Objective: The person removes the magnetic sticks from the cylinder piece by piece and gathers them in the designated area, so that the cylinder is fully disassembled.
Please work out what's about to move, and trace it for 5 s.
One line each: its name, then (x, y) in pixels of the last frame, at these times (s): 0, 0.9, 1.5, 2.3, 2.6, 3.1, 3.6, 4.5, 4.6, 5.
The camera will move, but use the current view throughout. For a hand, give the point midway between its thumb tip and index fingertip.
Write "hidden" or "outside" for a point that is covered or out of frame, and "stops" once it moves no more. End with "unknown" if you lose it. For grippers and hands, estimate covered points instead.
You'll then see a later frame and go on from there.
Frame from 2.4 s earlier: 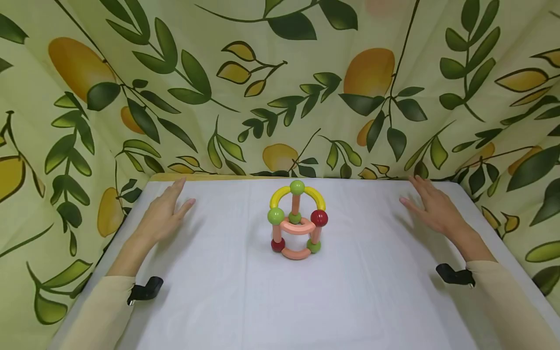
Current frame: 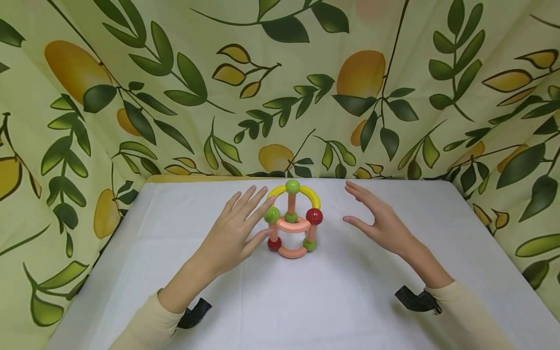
left hand: (274, 218) (298, 228) (297, 228) (296, 229) (294, 231) (291, 230) (286, 230) (279, 231) stops
right hand: (349, 205) (322, 219) (315, 222) (314, 222) (315, 223) (314, 223) (317, 221) stops

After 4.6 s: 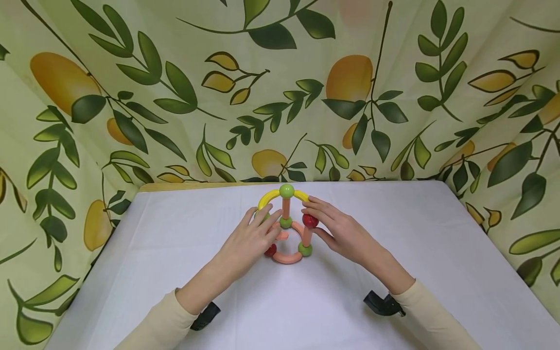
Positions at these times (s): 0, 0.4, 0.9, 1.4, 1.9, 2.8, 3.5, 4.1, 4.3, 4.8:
pink curved magnetic stick: (282, 235) (279, 237) hidden hidden hidden hidden hidden (270, 240) (275, 243) (284, 244)
left hand: (272, 236) (271, 235) (276, 242) (282, 237) (279, 221) (262, 215) (267, 221) (272, 224) (274, 227) (282, 230)

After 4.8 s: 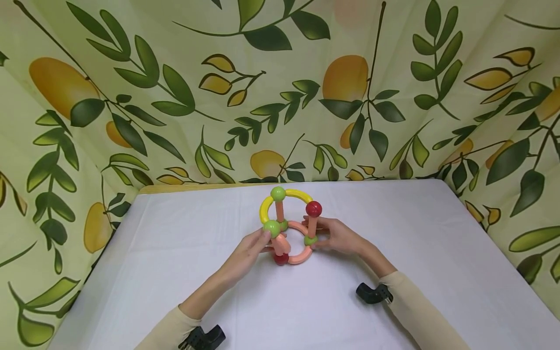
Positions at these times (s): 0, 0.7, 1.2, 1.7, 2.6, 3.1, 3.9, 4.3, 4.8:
pink curved magnetic stick: (283, 244) (295, 243) stops
left hand: (280, 230) (291, 242) (283, 229) (260, 199) (269, 198) (268, 198) (260, 198) (247, 209) (260, 221)
right hand: (308, 236) (311, 228) (311, 227) (313, 231) (311, 236) (310, 233) (312, 229) (320, 225) (316, 233)

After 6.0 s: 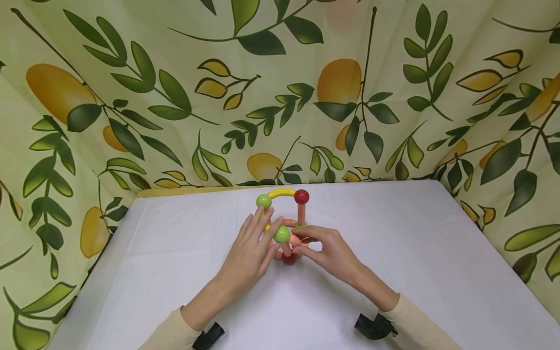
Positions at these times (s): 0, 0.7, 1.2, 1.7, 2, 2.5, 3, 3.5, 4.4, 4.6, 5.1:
pink curved magnetic stick: (295, 241) (297, 240) (297, 241) (298, 240) (303, 237) (318, 231) (338, 218) stops
left hand: (284, 233) (289, 234) (291, 235) (290, 234) (291, 234) (292, 234) (291, 235) (291, 235) (291, 235) (292, 234) (274, 213)
right hand: (295, 244) (296, 243) (295, 241) (297, 239) (303, 237) (319, 227) (340, 211) (341, 208) (345, 212) (340, 215) (325, 226)

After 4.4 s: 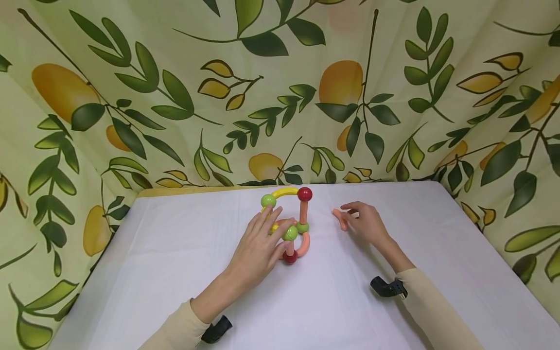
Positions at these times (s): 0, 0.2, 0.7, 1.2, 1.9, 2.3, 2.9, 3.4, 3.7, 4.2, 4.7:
left hand: (293, 235) (293, 234) (276, 212) (269, 204) (257, 201) (267, 216) (269, 221) (271, 227) (271, 229) (273, 234) (273, 234)
right hand: (346, 212) (341, 215) (326, 226) (311, 230) (305, 228) (304, 229) (303, 226) (303, 222) stops

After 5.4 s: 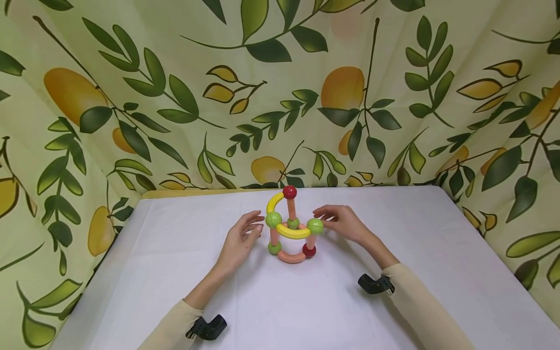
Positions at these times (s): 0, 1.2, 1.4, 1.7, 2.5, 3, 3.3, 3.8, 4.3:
left hand: (264, 220) (287, 228) (290, 230) stops
right hand: (319, 220) (325, 227) (323, 229) (319, 231) (314, 232) stops

